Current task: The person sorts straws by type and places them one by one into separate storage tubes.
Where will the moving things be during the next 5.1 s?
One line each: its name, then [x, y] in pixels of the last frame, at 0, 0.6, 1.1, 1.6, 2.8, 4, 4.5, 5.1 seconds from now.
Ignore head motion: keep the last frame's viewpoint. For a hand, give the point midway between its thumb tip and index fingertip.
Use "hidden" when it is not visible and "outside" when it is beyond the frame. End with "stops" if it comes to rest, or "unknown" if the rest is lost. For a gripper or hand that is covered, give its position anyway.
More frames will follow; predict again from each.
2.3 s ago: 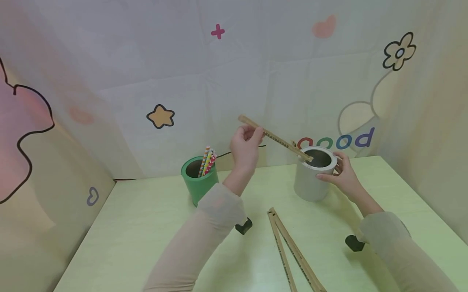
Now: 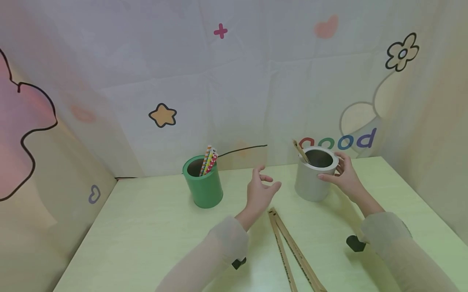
brown paper-wrapped straw: [283, 252] [283, 252] [283, 252] [283, 253] [272, 252] [275, 184] [276, 135] [296, 145]
left hand: [272, 171] [272, 200] [275, 213] [277, 216] [272, 224] [270, 163] [264, 126] [284, 134]

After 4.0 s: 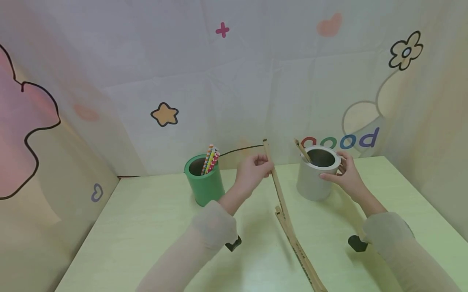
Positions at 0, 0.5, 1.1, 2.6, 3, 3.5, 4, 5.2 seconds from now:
brown paper-wrapped straw: [277, 183] [278, 134] [298, 144] hidden hidden hidden hidden hidden
brown paper-wrapped straw: [298, 251] [298, 251] [298, 251] [298, 251] [298, 251] [298, 251] [299, 250] [284, 250]
left hand: [272, 162] [266, 125] [286, 133] [282, 188] [281, 203] [285, 215] [290, 221] [283, 215]

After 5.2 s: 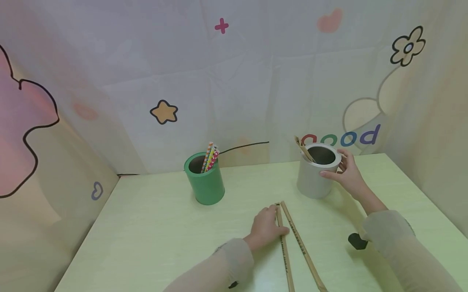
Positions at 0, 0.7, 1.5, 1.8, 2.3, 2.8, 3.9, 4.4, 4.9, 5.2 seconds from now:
brown paper-wrapped straw: [284, 247] [275, 248] [288, 212] [288, 168] [280, 134] [294, 140] hidden hidden hidden hidden
left hand: [283, 213] [277, 214] [282, 188] [278, 149] [269, 125] [281, 129] [278, 157] [278, 183] [286, 200] [287, 203]

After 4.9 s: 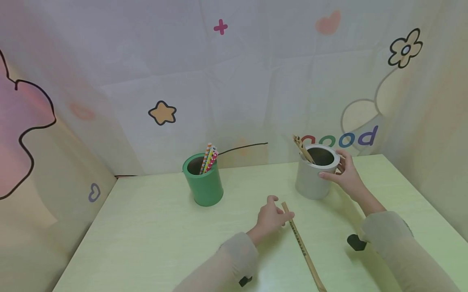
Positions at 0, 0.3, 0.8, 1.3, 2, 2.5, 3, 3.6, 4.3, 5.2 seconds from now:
brown paper-wrapped straw: [302, 247] [302, 247] [302, 246] [298, 247] [288, 247] [284, 246] [285, 243] [296, 175] [275, 137] [298, 143]
left hand: [285, 201] [286, 204] [289, 210] [288, 212] [286, 216] [287, 220] [292, 216] [291, 154] [265, 130] [290, 138]

